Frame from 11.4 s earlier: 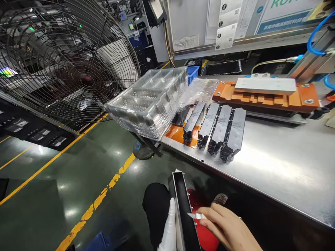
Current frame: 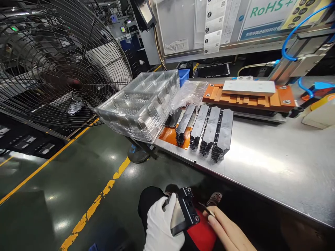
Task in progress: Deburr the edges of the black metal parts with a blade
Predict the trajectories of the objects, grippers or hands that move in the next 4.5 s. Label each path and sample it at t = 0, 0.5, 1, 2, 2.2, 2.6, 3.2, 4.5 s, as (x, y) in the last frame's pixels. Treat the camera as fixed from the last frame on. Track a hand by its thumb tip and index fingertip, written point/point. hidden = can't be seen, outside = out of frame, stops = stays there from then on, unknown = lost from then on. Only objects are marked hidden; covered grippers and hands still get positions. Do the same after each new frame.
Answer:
black metal part with grey panel: (177, 211) (167, 211) (168, 210) (167, 211) (166, 213) (166, 213) (169, 216) (170, 216)
slim utility knife: (210, 214) (206, 230) (211, 227) (214, 208) (213, 209) (211, 222) (208, 233) (209, 229)
left hand: (173, 221)/(173, 196) (168, 214)/(181, 193) (169, 212)/(182, 193) (169, 221)/(186, 202) (166, 225)/(183, 208) (168, 221)/(181, 199) (171, 219)/(181, 197) (171, 219)/(182, 196)
right hand: (208, 220)/(206, 223) (198, 217)/(197, 231) (205, 213)/(195, 212) (209, 213)/(198, 201) (207, 213)/(196, 203) (207, 219)/(201, 224) (201, 219)/(203, 238) (200, 215)/(203, 233)

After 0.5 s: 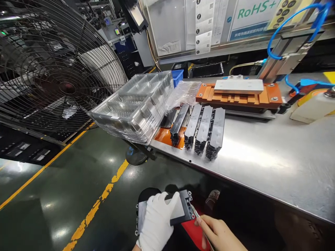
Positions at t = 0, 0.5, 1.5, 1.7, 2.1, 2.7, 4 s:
slim utility knife: (203, 229) (208, 225) (210, 206) (209, 207) (207, 220) (205, 232) (206, 227)
left hand: (165, 215)/(177, 193) (167, 213)/(179, 193) (166, 222)/(182, 202) (163, 226)/(179, 208) (166, 222)/(178, 199) (168, 220)/(178, 197) (168, 220)/(178, 196)
right hand: (194, 216)/(194, 230) (201, 212)/(192, 211) (205, 211)/(194, 200) (204, 212)/(192, 202) (203, 218)/(198, 223) (197, 218)/(200, 237) (197, 214)/(200, 232)

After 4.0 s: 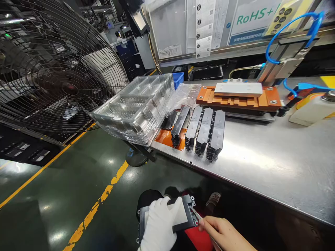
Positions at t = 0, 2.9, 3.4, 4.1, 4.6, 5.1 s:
black metal part with grey panel: (167, 218) hidden hidden (173, 216) (170, 210) (166, 207)
slim utility knife: (206, 229) (204, 209) (204, 208) (204, 204) (211, 208) (200, 219)
right hand: (197, 216)/(201, 234) (204, 212)/(200, 221) (192, 221)/(201, 216) (193, 216)/(200, 213) (198, 213)/(197, 207) (189, 237)/(195, 227)

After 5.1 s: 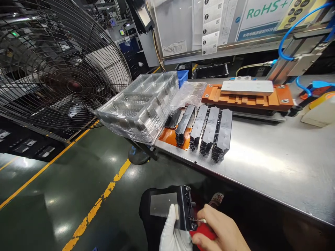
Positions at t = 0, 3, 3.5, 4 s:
black metal part with grey panel: (171, 207) hidden hidden (162, 199)
slim utility knife: (207, 221) (224, 205) (222, 203) (221, 202)
right hand: (195, 239)/(201, 229) (193, 209)/(196, 201) (194, 208)/(195, 203) (193, 222)/(203, 216)

